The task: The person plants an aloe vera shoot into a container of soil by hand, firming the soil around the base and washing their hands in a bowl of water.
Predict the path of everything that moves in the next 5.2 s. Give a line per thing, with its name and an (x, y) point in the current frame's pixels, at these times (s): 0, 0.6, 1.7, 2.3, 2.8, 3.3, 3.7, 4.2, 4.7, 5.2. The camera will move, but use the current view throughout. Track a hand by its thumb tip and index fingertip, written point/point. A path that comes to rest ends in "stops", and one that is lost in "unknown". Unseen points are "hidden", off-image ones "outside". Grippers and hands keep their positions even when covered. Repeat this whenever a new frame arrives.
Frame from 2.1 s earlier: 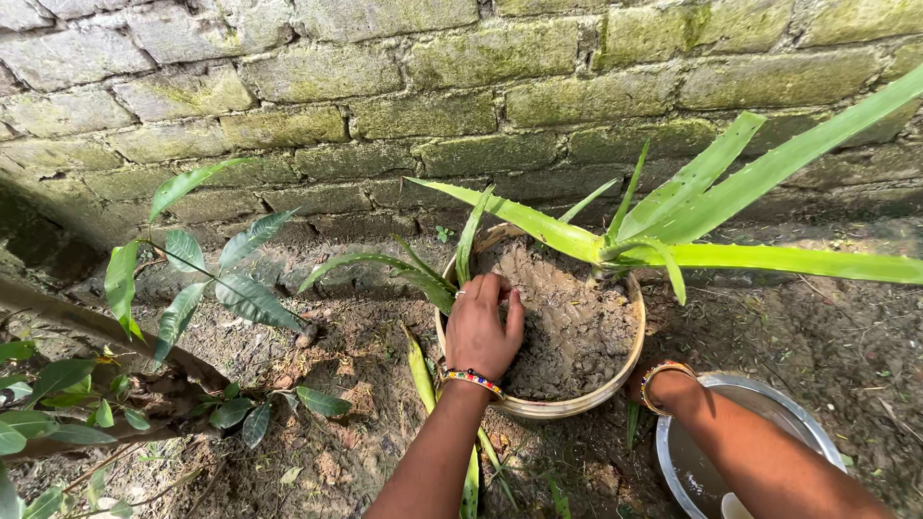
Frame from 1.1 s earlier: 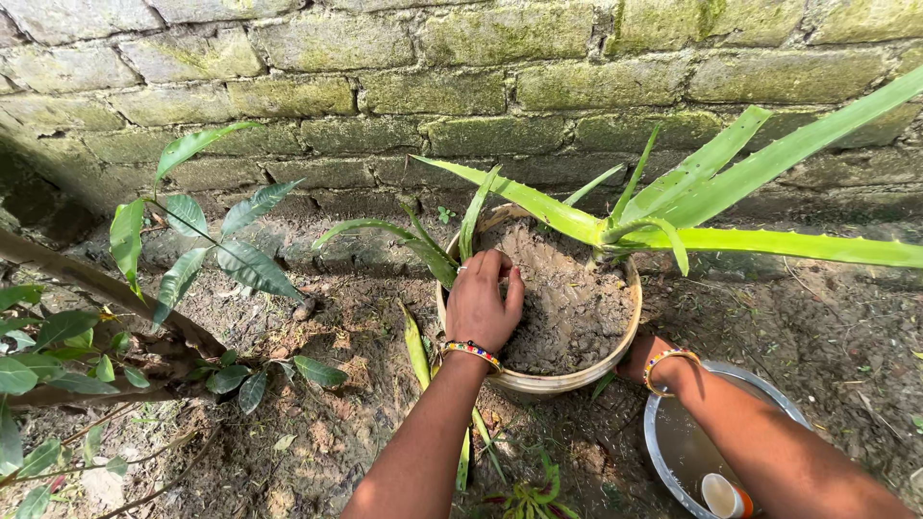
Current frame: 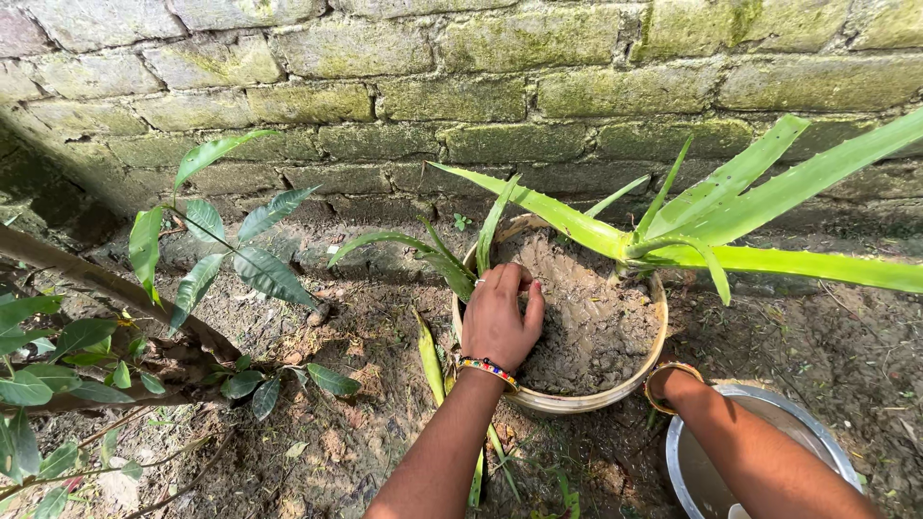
small green aloe leaf piece: hidden (676, 347) (508, 384) hidden hidden (408, 417) stops
left hand: (535, 286)/(523, 287) (537, 285)/(523, 287) (538, 388)/(541, 363) (445, 384)/(420, 376) (450, 348)/(448, 348) (535, 334)/(533, 316) (571, 353)/(564, 298) (559, 340)/(558, 302) (556, 341)/(548, 304) (556, 337)/(544, 301)
right hand: (649, 388)/(648, 376) (679, 325)/(684, 320) (548, 363)/(549, 352) (546, 428)/(557, 407) (612, 384)/(631, 374) (678, 366)/(679, 306) (671, 327)/(671, 271) (653, 334)/(646, 294) (698, 375)/(707, 333) (844, 349)/(857, 273)

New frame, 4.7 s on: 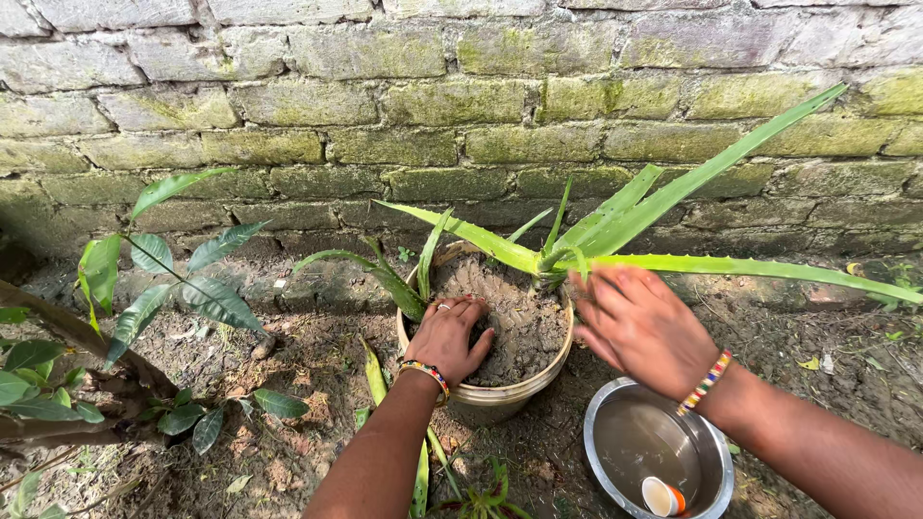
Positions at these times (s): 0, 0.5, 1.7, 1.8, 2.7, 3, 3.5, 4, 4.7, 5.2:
large aloe vera plant: (545, 265) (545, 265) (543, 262) (542, 262) (539, 266) (541, 262) (539, 263) (525, 266) (532, 260) (555, 262)
left hand: (488, 334)/(482, 306) (489, 331)/(478, 304) (486, 328)/(474, 304) (486, 328)/(474, 304) (488, 333)/(475, 308) (487, 331)/(474, 307) (488, 330)/(477, 308) (489, 334)/(473, 317) (551, 279)/(544, 240) (563, 257)/(559, 240)
right hand: (585, 334)/(587, 303) (666, 302)/(671, 255) (548, 252)/(541, 253) (555, 248)/(547, 252) (568, 283)/(584, 244) (543, 267)/(542, 254) (566, 242)/(557, 244) (624, 215)/(608, 222) (622, 284)/(626, 248) (645, 275)/(628, 260)

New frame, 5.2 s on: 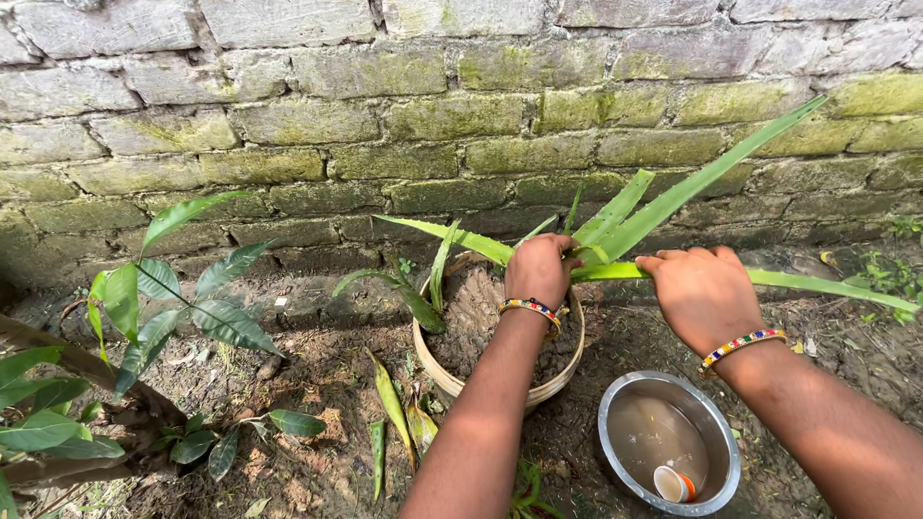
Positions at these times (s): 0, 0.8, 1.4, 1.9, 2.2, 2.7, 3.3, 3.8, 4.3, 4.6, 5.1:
left hand: (579, 264)/(573, 247) (596, 231)/(596, 223) (697, 279)/(712, 271) (674, 440)/(664, 429) (640, 455)/(632, 453) (646, 444)/(636, 429) (682, 412)/(682, 410) (602, 367)/(596, 363) (571, 279)/(562, 252) (568, 263)/(578, 261) (578, 255)/(583, 253)
right hand: (664, 280)/(645, 266) (651, 287)/(656, 275) (649, 351)/(645, 340) (684, 455)/(682, 442) (657, 445)/(652, 443) (663, 438)/(665, 442) (709, 396)/(710, 396) (631, 389)/(654, 390) (594, 278)/(605, 274) (596, 281)/(600, 283) (626, 276)/(624, 277)

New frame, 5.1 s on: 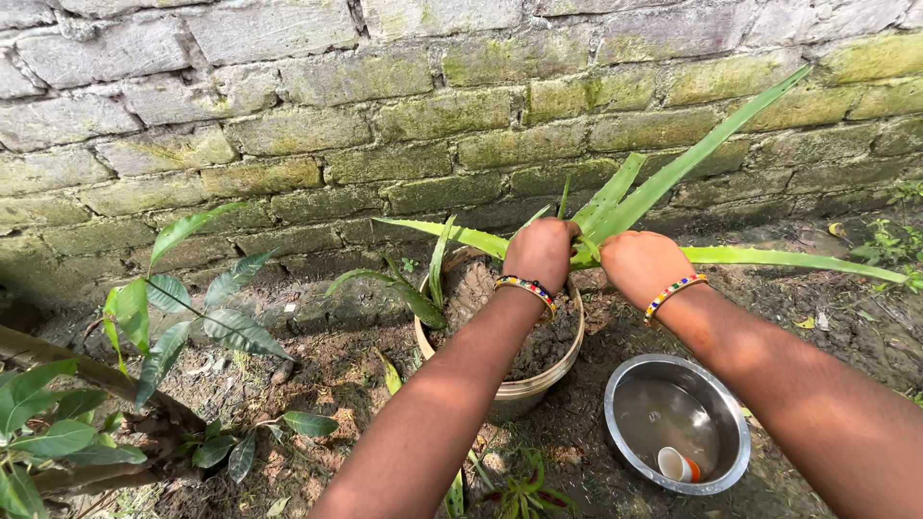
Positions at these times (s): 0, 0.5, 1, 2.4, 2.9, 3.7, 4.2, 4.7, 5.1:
large aloe vera plant: (577, 257) (571, 258) (549, 267) (575, 253) (571, 253) (572, 262) (570, 262) (547, 266) (543, 264)
left hand: (567, 243)/(573, 240) (586, 221)/(588, 218) (568, 145)/(575, 142) (579, 276)/(571, 242) (568, 251)/(572, 244) (576, 253)/(568, 243) (573, 257)/(568, 246) (507, 271)/(512, 247) (474, 252)/(490, 239)
right hand: (618, 260)/(616, 262) (631, 262)/(627, 263) (676, 278)/(656, 265) (781, 194)/(804, 191) (603, 247)/(628, 251) (668, 256)/(704, 264) (803, 252)/(831, 255) (786, 217)/(818, 201) (627, 247)/(645, 234)

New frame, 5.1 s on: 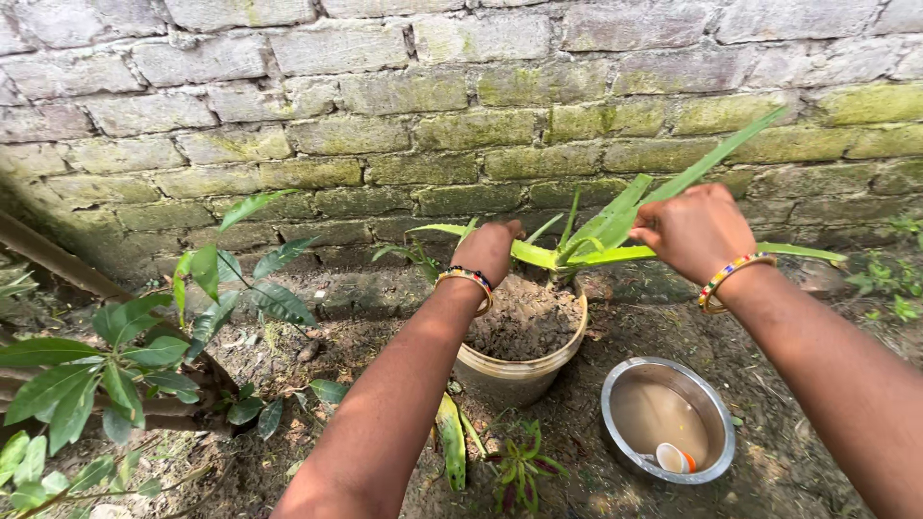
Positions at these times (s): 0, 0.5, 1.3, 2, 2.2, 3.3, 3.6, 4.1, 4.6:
left hand: (503, 241)/(517, 233) (511, 332)/(515, 307) (509, 322)/(506, 315) (507, 322)/(503, 315) (508, 321)/(504, 315) (508, 320)/(507, 305) (508, 320)/(507, 306) stops
right hand: (630, 235)/(645, 228) (569, 166)/(579, 172) (492, 262)/(522, 250) (495, 255)/(524, 239) (496, 259)/(523, 240) (514, 269)/(541, 238) (508, 276)/(536, 241) (493, 278)/(516, 240) (568, 279)/(580, 280)

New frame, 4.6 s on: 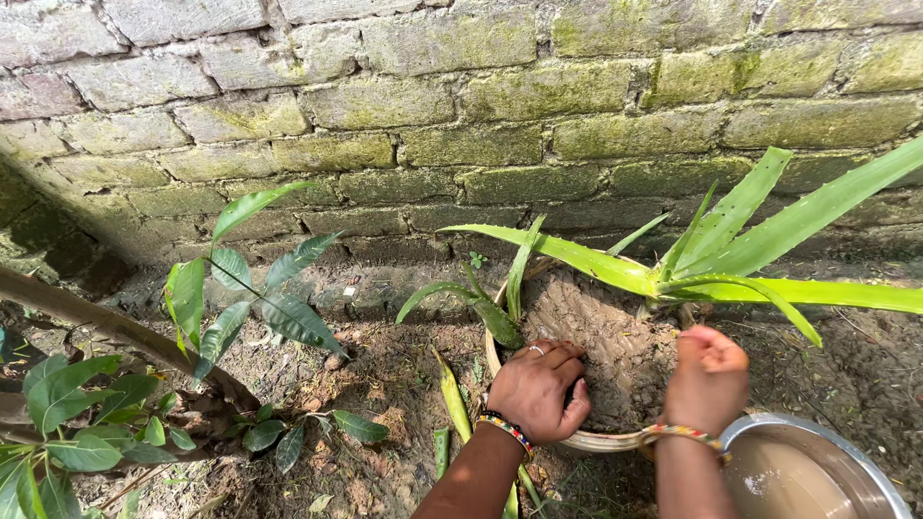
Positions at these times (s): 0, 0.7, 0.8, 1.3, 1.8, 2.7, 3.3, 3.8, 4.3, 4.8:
large aloe vera plant: (659, 285) (664, 283) (662, 283) (667, 287) (671, 289) (669, 286) (667, 294) (663, 296) (664, 299) (663, 305)
left hand: (580, 388)/(576, 371) (581, 389)/(577, 371) (581, 388)/(577, 370) (591, 399)/(583, 372) (631, 314)/(654, 267) (660, 294)/(661, 268) (649, 292)/(660, 285) (645, 294)/(652, 294) (648, 300)/(647, 302) (643, 306)/(646, 308)
right hand: (676, 323)/(693, 323) (670, 267)/(699, 266) (677, 272)/(699, 267) (684, 298)/(697, 270) (700, 301)/(709, 267) (690, 274)/(698, 266) (687, 288)/(689, 289) (675, 292)/(683, 293) (670, 297)/(677, 289) (663, 304)/(693, 295)

